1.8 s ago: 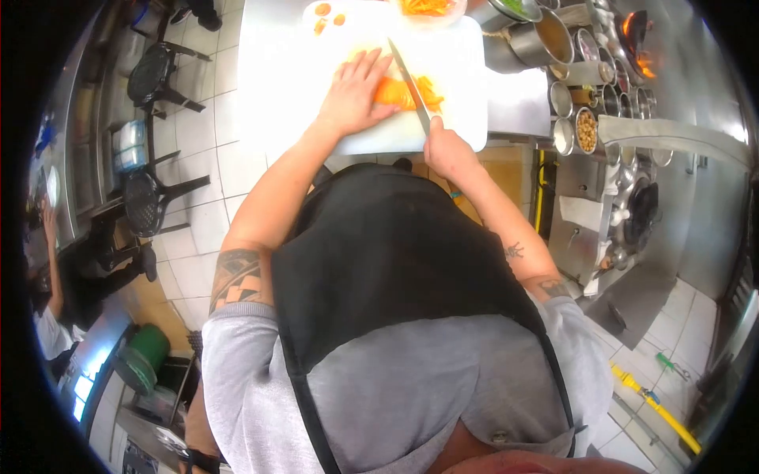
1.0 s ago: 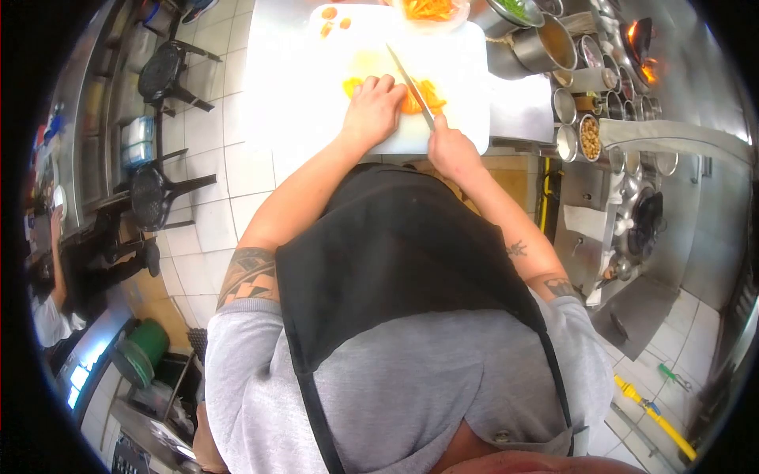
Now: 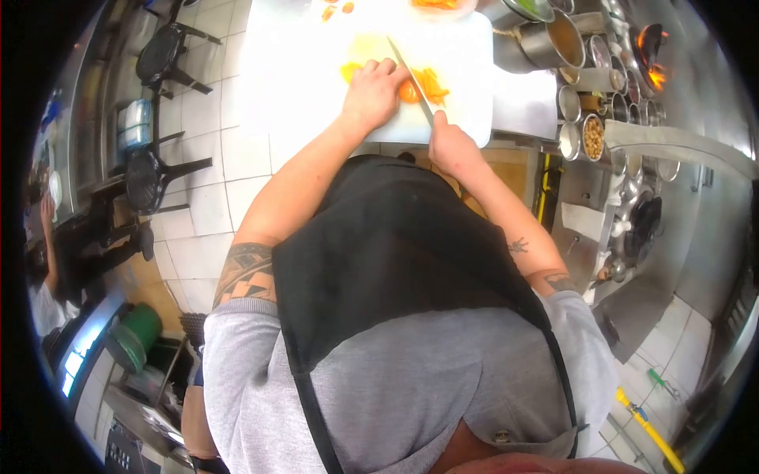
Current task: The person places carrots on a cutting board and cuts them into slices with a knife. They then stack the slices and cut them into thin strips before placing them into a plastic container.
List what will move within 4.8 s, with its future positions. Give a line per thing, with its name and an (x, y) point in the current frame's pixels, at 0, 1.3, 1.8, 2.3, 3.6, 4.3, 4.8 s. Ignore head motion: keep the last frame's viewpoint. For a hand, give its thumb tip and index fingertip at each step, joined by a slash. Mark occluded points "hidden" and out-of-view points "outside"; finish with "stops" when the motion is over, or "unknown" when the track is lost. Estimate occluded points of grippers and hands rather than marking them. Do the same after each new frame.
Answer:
chef's knife with yellow handle: (416, 89) (411, 89) (405, 82) (403, 82) (396, 70) (394, 70) (394, 82)
left hand: (394, 85)/(404, 74) (392, 84)/(398, 76) (393, 87)/(400, 77) (388, 94)/(388, 76) (385, 87)/(392, 74) stops
right hand: (442, 135)/(441, 128) (434, 136)/(436, 126) (428, 133)/(429, 125) (427, 132)/(428, 123) (424, 120)/(424, 109) (419, 118)/(418, 104) (414, 132)/(420, 127)

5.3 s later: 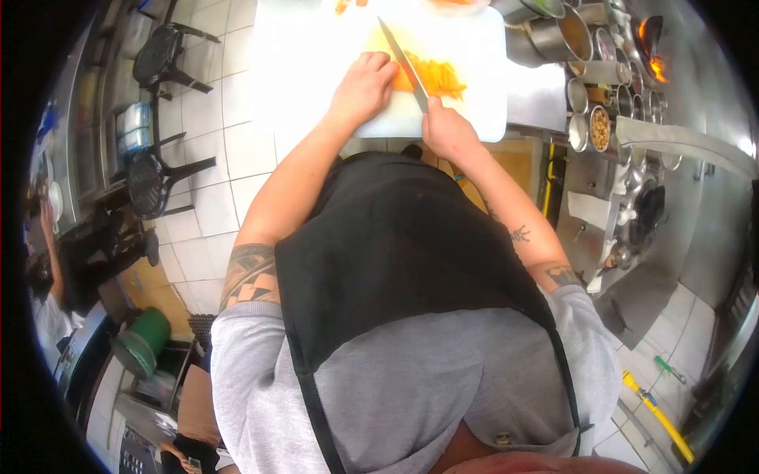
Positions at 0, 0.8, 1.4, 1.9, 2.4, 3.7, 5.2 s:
chef's knife with yellow handle: (409, 71) (409, 77) (403, 69) (404, 68) (407, 71) (400, 69) (392, 65)
left hand: (387, 80)/(395, 67) (389, 82)/(397, 69) (386, 74)/(391, 63) (356, 74)/(370, 56) (368, 69)/(378, 60) (384, 78)/(392, 67) (370, 76)/(382, 65)
right hand: (426, 116)/(435, 113) (438, 128)/(438, 119) (427, 116)/(430, 109) (427, 116)/(431, 109) (422, 116)/(431, 109) (429, 118)/(428, 112) (418, 117)/(421, 109)

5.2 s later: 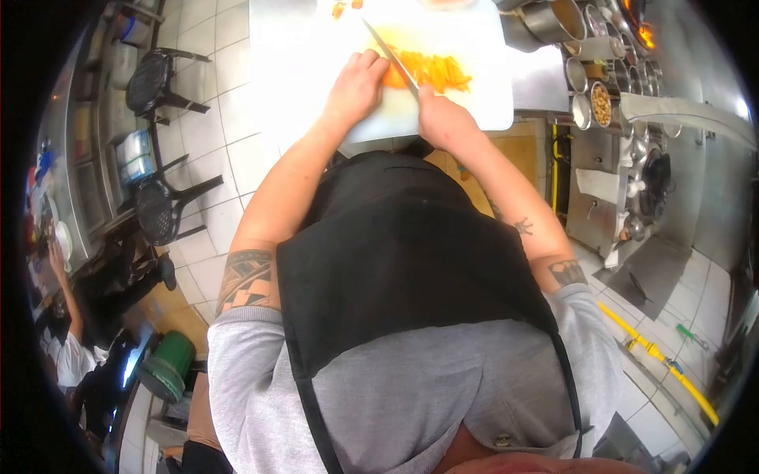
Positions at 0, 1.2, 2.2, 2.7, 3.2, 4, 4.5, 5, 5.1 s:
chef's knife with yellow handle: (397, 64) (393, 69) (385, 66) (385, 72) (375, 58) (378, 68) (407, 74) (495, 91) (497, 89)
bunch of cut carrot slices and strips: (425, 71) (423, 72) (423, 70) (420, 71) (421, 71) (421, 71) (430, 67) (444, 70) (450, 71)
left hand: (376, 77)/(387, 65) (374, 76)/(381, 64) (369, 79)/(376, 67) (367, 79)/(373, 70) (366, 78)/(372, 71) (364, 77)/(370, 69) (424, 127)/(448, 84) (439, 88)/(416, 32) (446, 100)/(436, 38)
right hand: (430, 113)/(431, 105) (423, 112)/(422, 100) (419, 117)/(416, 101) (417, 123)/(416, 109) (411, 112)/(410, 99) (409, 121)/(408, 102) (448, 122)/(465, 89) (523, 149)/(534, 133) (520, 146)/(532, 134)

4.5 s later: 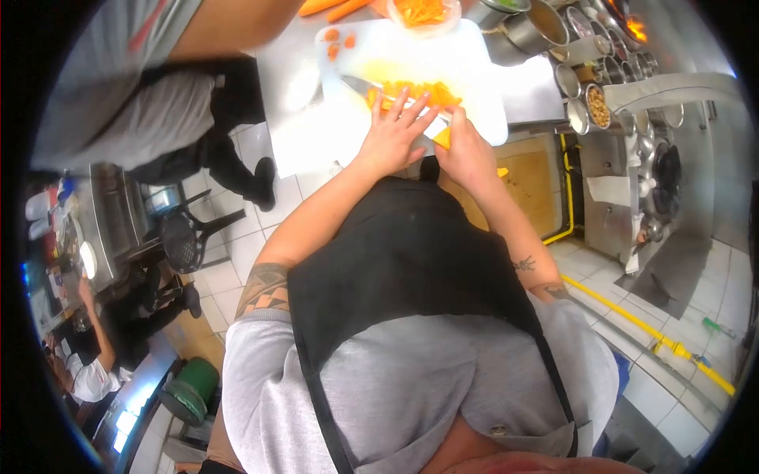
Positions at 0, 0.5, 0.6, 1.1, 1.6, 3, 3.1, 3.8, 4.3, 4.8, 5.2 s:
chef's knife with yellow handle: (397, 103) (483, 109) (486, 106) (513, 104) (504, 98) (454, 91) (446, 102) (435, 105) (406, 84) (459, 48) (527, 58)
bunch of cut carrot slices and strips: (415, 95) (431, 96) (436, 95) (412, 87) (426, 92) (423, 91) (431, 98) (436, 97) (392, 79) (407, 74) (424, 1)
left hand: (420, 151)/(436, 107) (432, 113)/(404, 63) (440, 124)/(422, 67) (444, 105)/(434, 96) (450, 13)/(444, 19) (429, 135)/(401, 73) (441, 137)/(417, 71) (449, 103)/(433, 72) (401, 67)/(394, 62) (394, 56)/(401, 50) outside
right hand: (439, 143)/(451, 110) (517, 161)/(527, 144) (515, 158)/(525, 145) (525, 156)/(533, 151) (520, 152)/(526, 146) (478, 130)/(474, 127) (469, 130)/(466, 130) (452, 141)/(448, 151) (410, 130)/(411, 135) (463, 109)/(464, 95) (522, 118)/(517, 104)

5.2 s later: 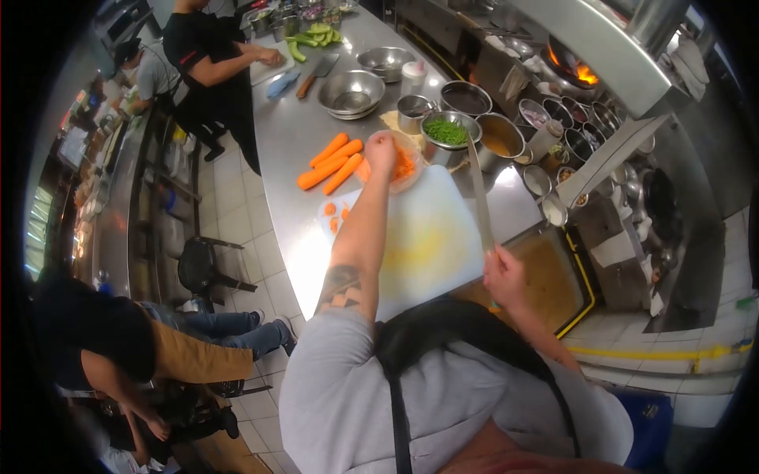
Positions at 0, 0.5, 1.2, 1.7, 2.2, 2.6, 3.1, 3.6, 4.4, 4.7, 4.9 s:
chef's knife with yellow handle: (480, 199) (464, 232) (432, 251) (416, 275) (413, 258) (433, 194) (462, 219) (448, 230) (445, 250) (445, 257) (444, 262)
large peeled carrot: (320, 173) (320, 173) (320, 173) (320, 173) (320, 173) (320, 173) (315, 174) (311, 176) (388, 266) stops
left hand: (390, 135)/(394, 133) (390, 149)/(390, 151) (393, 281)/(392, 257) (396, 293)/(375, 270) (409, 282)/(388, 254) (422, 189)/(408, 162) (330, 161)/(325, 148) (308, 178)/(301, 174) (415, 266)/(407, 250) (412, 260)/(406, 249) (410, 255)/(407, 247)
right hand: (487, 255)/(483, 242) (494, 265)/(490, 259) (465, 273)/(460, 259) (450, 297)/(446, 282) (446, 281)/(444, 267) (451, 216)/(452, 198) (480, 253)/(485, 252) (472, 263)/(478, 262) (473, 275)/(474, 269) (480, 283)/(481, 275) (483, 287)/(483, 278)

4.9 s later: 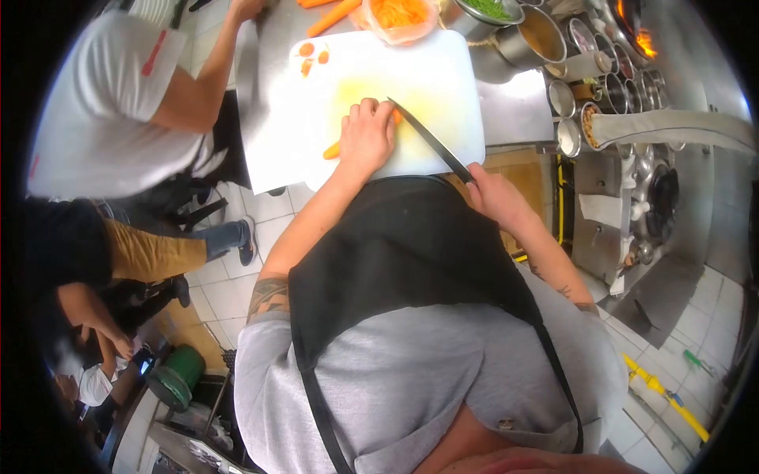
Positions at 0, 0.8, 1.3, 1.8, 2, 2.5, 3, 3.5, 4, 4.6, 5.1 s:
chef's knife with yellow handle: (432, 140) (425, 142) (455, 110) (443, 120) (434, 118) (434, 122) (432, 136) (433, 139) (441, 138) (443, 147) (439, 146)
large peeled carrot: (364, 133) (365, 132) (364, 136) (364, 136) (364, 136) (387, 114) (389, 111) (391, 120) stops
round carrot end piece: hidden (402, 112) (360, 84) (323, 62) (322, 65) (322, 74) stops
left hand: (392, 120)/(391, 109) (394, 121)/(392, 110) (409, 109)/(407, 93) (332, 67)/(327, 59) (351, 96)/(341, 79) (390, 129)/(400, 112) (408, 131)/(409, 117) (412, 135)/(412, 123) stops
right hand: (471, 185)/(474, 176) (456, 178)/(461, 171) (472, 161)/(478, 157) (462, 167)/(468, 159) (461, 164)/(467, 157) (465, 166)/(467, 165) (455, 179)/(454, 176) (466, 187)/(458, 175) (484, 182)/(482, 174) (482, 190)/(477, 180) (478, 193)/(473, 182)

